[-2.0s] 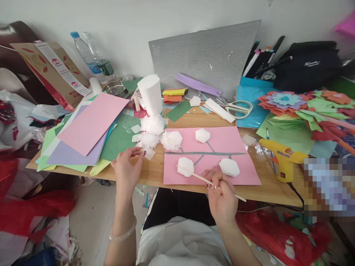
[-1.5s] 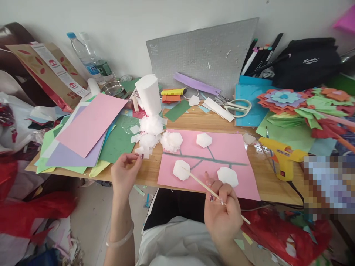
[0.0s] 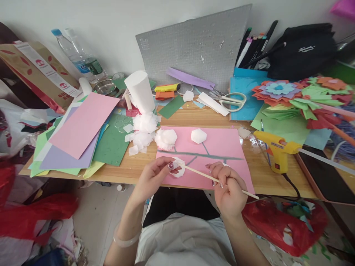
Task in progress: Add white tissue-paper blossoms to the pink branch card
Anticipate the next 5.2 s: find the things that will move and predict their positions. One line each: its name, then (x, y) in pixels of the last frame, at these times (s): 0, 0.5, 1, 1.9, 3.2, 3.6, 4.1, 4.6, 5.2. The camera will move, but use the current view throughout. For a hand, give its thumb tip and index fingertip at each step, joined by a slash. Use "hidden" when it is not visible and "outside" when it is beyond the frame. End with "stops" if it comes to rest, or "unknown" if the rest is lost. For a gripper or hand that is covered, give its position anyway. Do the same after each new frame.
wooden stick: (219, 181) (219, 181) (216, 182) (201, 163) (177, 163) (184, 168) (198, 172) (211, 166) (214, 168)
pink card with branch and white blossoms: (204, 158) (204, 158) (204, 158) (204, 156) (203, 155) (204, 158) (204, 160) (203, 167) (204, 163)
small white tissue square: (176, 164) (178, 162) (176, 163) (172, 146) (170, 146) (172, 147) (170, 147) hidden hidden
left hand: (176, 164)/(178, 164) (178, 166)/(176, 163) (178, 165)/(177, 161) (165, 148)/(170, 150) (161, 152)/(158, 148) (163, 152)/(159, 149) (163, 152)/(159, 146) (129, 149)/(126, 148) (137, 151)/(131, 150)
right hand: (221, 178)/(222, 189) (225, 178)/(228, 191) (216, 172)/(210, 169) (198, 156)/(193, 165) (173, 154)/(174, 166) (180, 160)/(179, 170) (196, 165)/(190, 169) (216, 155)/(205, 164) (219, 157)/(206, 165)

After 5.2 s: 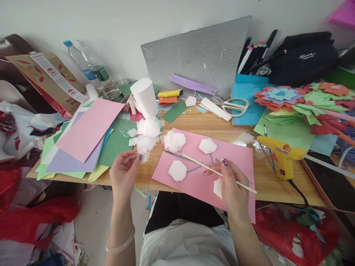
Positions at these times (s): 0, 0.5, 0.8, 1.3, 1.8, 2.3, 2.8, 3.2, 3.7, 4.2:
wooden stick: (219, 174) (221, 182) (220, 180) (221, 183) (222, 184) (224, 184) (226, 183) (227, 182) (227, 184) (217, 176)
small white tissue square: (142, 157) (176, 164) (178, 166) (179, 169) (180, 170) (181, 172) (180, 167) (180, 165) (182, 170) (182, 154)
left hand: (142, 156)/(135, 154) (173, 162)/(167, 152) (176, 164)/(173, 155) (176, 165)/(170, 154) (178, 170)/(172, 156) (180, 168)/(174, 155) (180, 167)/(171, 154) (179, 166)/(170, 152) (185, 171)/(177, 153) (180, 157)/(170, 146)
right hand: (223, 162)/(210, 170) (220, 167)/(209, 180) (222, 167)/(212, 179) (222, 169)/(213, 182) (223, 170)/(213, 184) (225, 170)/(215, 183) (230, 169)/(219, 182) (233, 170)/(222, 182) (230, 171)/(219, 184) (217, 165)/(206, 173)

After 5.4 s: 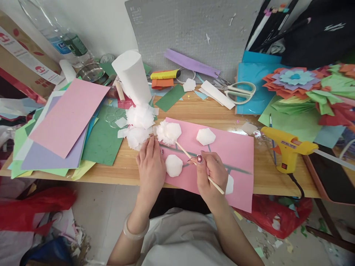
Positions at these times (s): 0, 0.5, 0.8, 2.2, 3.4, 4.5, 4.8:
wooden stick: (200, 168) (195, 167) (192, 166) (192, 168) (196, 167) stops
right hand: (197, 159)/(191, 164) (192, 158)/(187, 165) (190, 156)/(184, 163) (190, 158)/(183, 163) (194, 159)/(189, 168) stops

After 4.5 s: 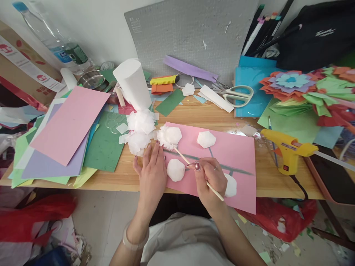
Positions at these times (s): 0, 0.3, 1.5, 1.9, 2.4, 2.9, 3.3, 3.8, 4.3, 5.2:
wooden stick: (199, 174) (199, 174) (200, 177) (211, 179) (210, 177) hidden hidden hidden hidden hidden
yellow hot glue gun: (289, 149) (289, 149) (289, 149) (289, 149) (289, 149) (289, 149) (292, 144) (321, 154) (256, 156) (217, 144)
small white tissue square: (175, 149) (176, 147) (176, 149) (181, 149) (173, 155) (164, 160) (165, 159) (164, 163) (192, 151) (107, 122)
left hand: (159, 159)/(163, 147) (159, 159)/(163, 147) (161, 159)/(164, 146) (159, 159)/(162, 150) (168, 153)/(171, 153) (161, 160)/(166, 159) (160, 160)/(164, 158) (159, 162)/(165, 160) (200, 161)/(196, 158) (110, 122)/(109, 126)
right hand: (196, 165)/(190, 172) (197, 166)/(191, 171) (200, 168)/(190, 173) (212, 171)/(201, 174) (214, 166)/(201, 176) (346, 191)/outside (284, 151)/(284, 150) (293, 160)/(288, 155) (245, 170)/(234, 160) unknown

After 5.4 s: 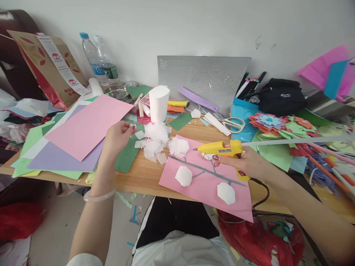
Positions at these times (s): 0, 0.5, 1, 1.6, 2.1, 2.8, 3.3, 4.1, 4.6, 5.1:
yellow hot glue gun: (224, 150) (207, 150) (197, 150) (200, 153) (204, 154) (200, 149) (200, 149) (203, 151) stops
small white tissue square: (132, 126) (176, 174) stops
left hand: (134, 125)/(131, 128) (173, 174)/(179, 173) stops
right hand: (216, 159)/(218, 165) (200, 155)/(207, 164) (196, 156)/(200, 162) (199, 157)/(201, 164) (203, 157)/(208, 165) (198, 154)/(195, 156) (198, 154)/(200, 161) (197, 155)/(202, 162) (197, 156)/(208, 165) (195, 157)/(200, 163)

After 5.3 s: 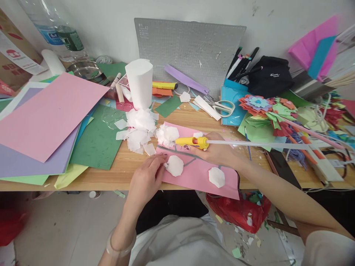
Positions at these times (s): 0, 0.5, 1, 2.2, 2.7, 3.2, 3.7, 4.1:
yellow hot glue gun: (195, 143) (194, 139) (186, 134) (191, 135) (187, 136) (194, 138) stops
right hand: (188, 147)/(195, 153) (188, 145)/(204, 150) (180, 140)/(188, 144) (185, 142)/(194, 148) (181, 142)/(192, 148) (188, 143)/(203, 149) (189, 143)/(202, 149) (188, 142)/(196, 150)

